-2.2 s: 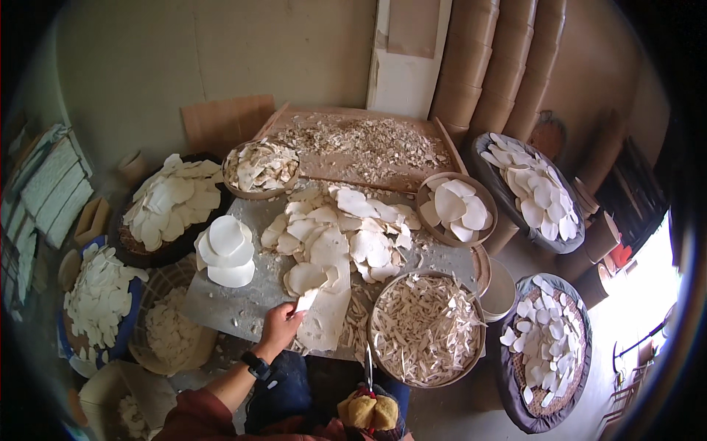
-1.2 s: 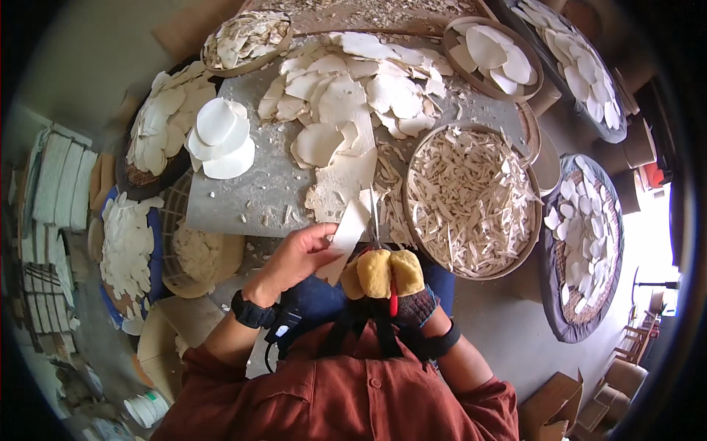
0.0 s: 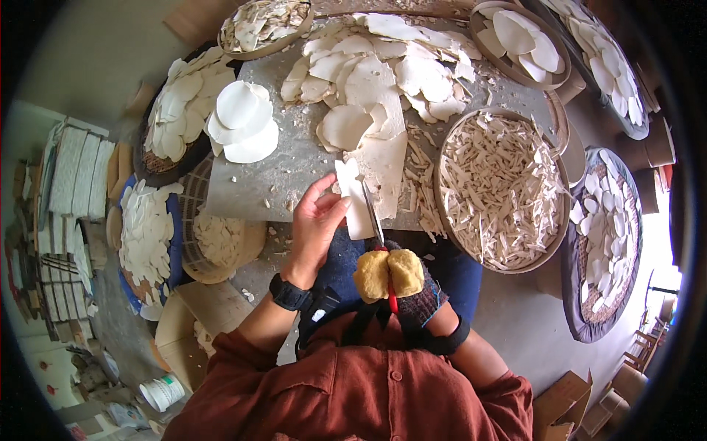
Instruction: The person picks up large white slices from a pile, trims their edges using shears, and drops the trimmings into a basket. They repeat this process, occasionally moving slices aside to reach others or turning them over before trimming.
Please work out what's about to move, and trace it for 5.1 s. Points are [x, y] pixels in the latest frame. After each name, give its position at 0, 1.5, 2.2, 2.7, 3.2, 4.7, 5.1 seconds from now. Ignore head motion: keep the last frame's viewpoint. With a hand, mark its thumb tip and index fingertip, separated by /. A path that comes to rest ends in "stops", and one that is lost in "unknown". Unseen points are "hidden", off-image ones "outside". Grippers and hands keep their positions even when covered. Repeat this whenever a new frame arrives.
shears with yellow padded handles: [382, 247] [405, 252] [384, 260] [384, 275] [400, 265] [397, 253] [385, 264]
long narrow white slice: [355, 200] [349, 199] [357, 233] hidden hidden hidden hidden
tiny white slice fragment: hidden hidden hidden hidden hidden [376, 206] [351, 219]
left hand: [348, 202]/[337, 177] [345, 199]/[331, 172] [347, 228]/[338, 194] [344, 185]/[342, 177] [364, 181]/[357, 179] [369, 203]/[370, 196] [335, 210]/[337, 207]
right hand: [374, 270]/[369, 259] [395, 275]/[387, 264] [377, 287]/[372, 273] [378, 301]/[374, 284] [402, 281]/[391, 271] [393, 272]/[382, 263] [377, 297]/[379, 276]

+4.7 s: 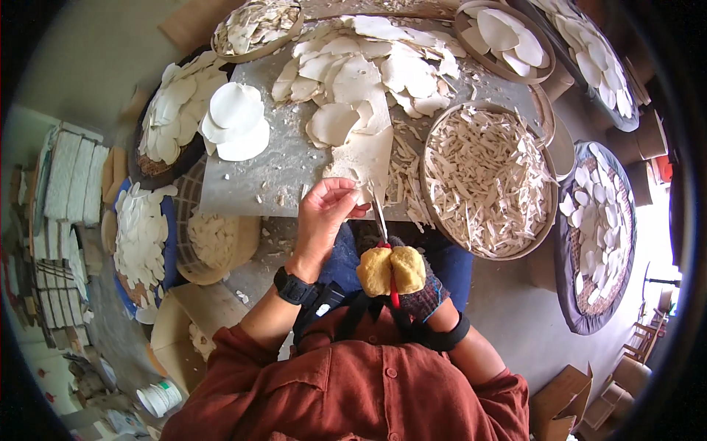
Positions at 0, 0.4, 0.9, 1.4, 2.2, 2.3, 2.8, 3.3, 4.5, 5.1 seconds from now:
shears with yellow padded handles: [386, 244] [374, 255] [362, 270] [408, 245] [395, 237] [394, 237] [395, 238] [397, 240] [399, 236] [398, 242]
tiny white slice fragment: [362, 196] [339, 211] hidden hidden hidden hidden hidden hidden hidden hidden
large round white slice: [333, 123] [333, 123] [333, 123] [344, 145] [354, 190] [353, 190] [356, 196] [360, 194] [365, 212] [361, 199]
left hand: [356, 194]/[357, 187] [324, 202]/[326, 199] [308, 144]/[303, 130] [332, 155]/[327, 142] [355, 201]/[323, 163] [355, 201]/[327, 164] [354, 206]/[344, 170] [351, 203]/[332, 168] [357, 209]/[363, 176] [349, 190]/[348, 168]
right hand: [382, 262]/[371, 254] [367, 287]/[368, 267] [367, 300]/[362, 278] [415, 262]/[400, 255] [399, 254]/[383, 245] [384, 261]/[374, 248] [381, 269]/[378, 253] [382, 271]/[378, 256] [383, 262]/[377, 250] [384, 273]/[382, 258]

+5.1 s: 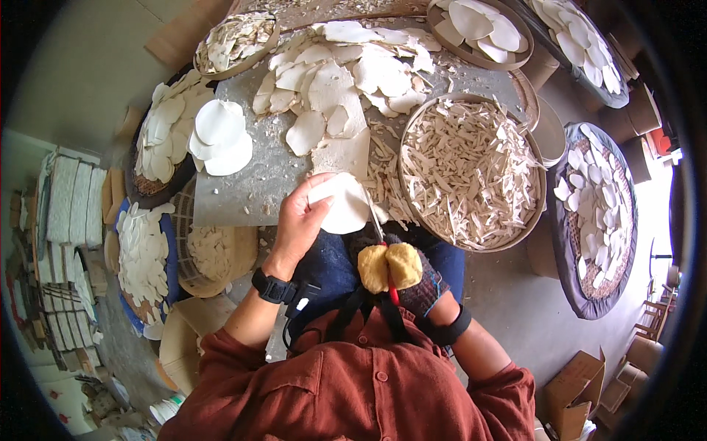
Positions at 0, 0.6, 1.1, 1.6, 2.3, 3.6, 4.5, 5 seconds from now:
shears with yellow padded handles: [383, 243] [385, 248] [381, 248] [391, 272] [399, 276] [383, 237] [380, 244] [376, 239]
large round white slice: [340, 203] [343, 215] [335, 215] [539, 202] hidden hidden hidden hidden
small oval white slice: [337, 120] [337, 120] hidden hidden [339, 115] [355, 193] [357, 202] [343, 205]
left hand: [328, 195]/[326, 173] [339, 209]/[345, 189] [332, 204]/[332, 176] [516, 221]/[534, 162] [337, 127]/[330, 114] [348, 197]/[344, 177] [351, 199]/[352, 181] [344, 206]/[345, 187]
right hand: [372, 274]/[369, 259] [378, 275]/[376, 263] [374, 289]/[372, 258] [387, 290]/[384, 287] [396, 305]/[398, 287] [376, 258]/[367, 245] [367, 274]/[368, 254] [372, 257]/[363, 246]

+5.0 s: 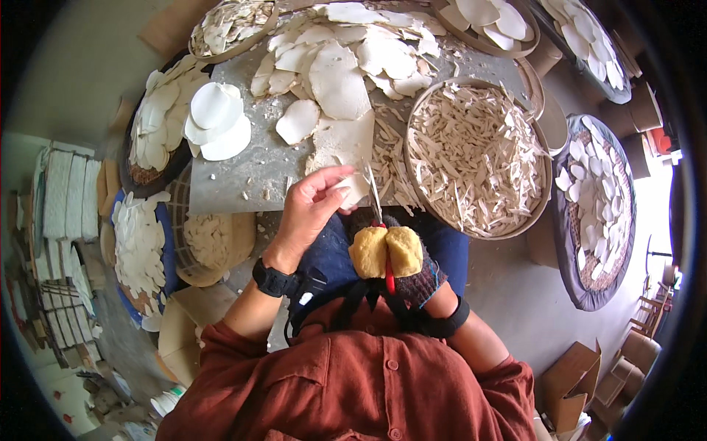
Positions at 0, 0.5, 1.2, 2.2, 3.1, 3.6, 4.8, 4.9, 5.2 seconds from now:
shears with yellow padded handles: [381, 225] [356, 250] [347, 275] [387, 217] [379, 223] [377, 228] [387, 228] stops
small oval white slice: [351, 190] [257, 191] hidden hidden hidden hidden hidden hidden hidden
medium rounded white slice: [298, 121] [298, 121] [298, 121] [338, 183] [331, 177] [338, 182] [346, 213] [346, 212] [339, 192]
left hand: [348, 191]/[350, 171] [254, 190]/[253, 172] [294, 131]/[285, 113] [338, 194]/[313, 165] [335, 187]/[303, 155] [340, 188]/[318, 151] [345, 213]/[350, 172] [345, 211]/[349, 171] [332, 194]/[322, 168]
right hand: [377, 243]/[367, 233] [353, 284]/[353, 260] [350, 304]/[350, 277] [378, 232]/[373, 219] [371, 252]/[368, 241] [364, 260]/[363, 245] [376, 260]/[374, 242] stops

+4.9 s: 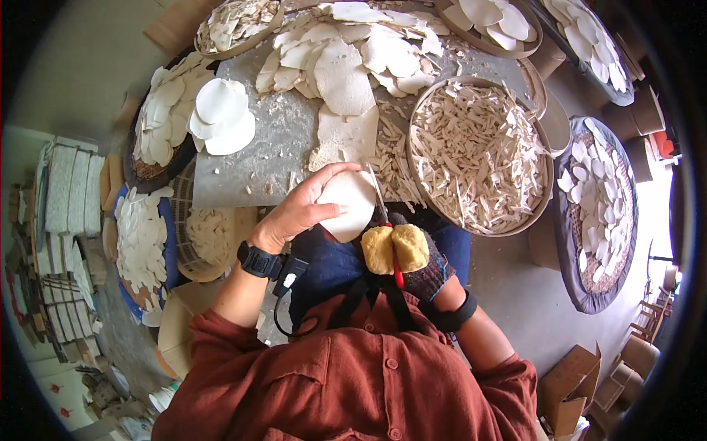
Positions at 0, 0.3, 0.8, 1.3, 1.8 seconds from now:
medium rounded white slice: [348, 205] [340, 186] [350, 190] [350, 190] [341, 195]
left hand: [347, 205]/[351, 165] [334, 188]/[324, 163] [341, 192]/[340, 163] [340, 184]/[334, 162] [341, 188]/[344, 159]

